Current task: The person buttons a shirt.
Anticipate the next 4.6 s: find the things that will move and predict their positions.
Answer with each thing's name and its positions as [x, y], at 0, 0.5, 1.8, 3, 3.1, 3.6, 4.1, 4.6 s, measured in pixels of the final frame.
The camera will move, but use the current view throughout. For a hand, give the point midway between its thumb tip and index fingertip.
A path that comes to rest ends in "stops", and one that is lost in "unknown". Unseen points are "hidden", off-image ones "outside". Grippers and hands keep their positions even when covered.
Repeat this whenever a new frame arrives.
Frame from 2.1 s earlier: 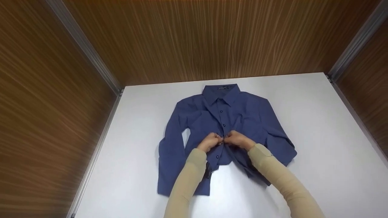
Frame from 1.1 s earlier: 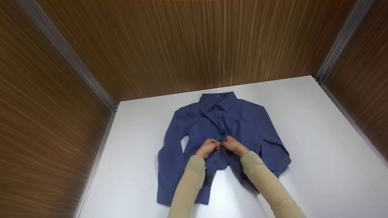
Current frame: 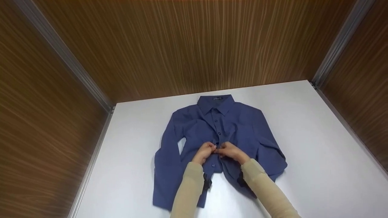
right hand: [221, 151] [226, 143] [222, 144] stops

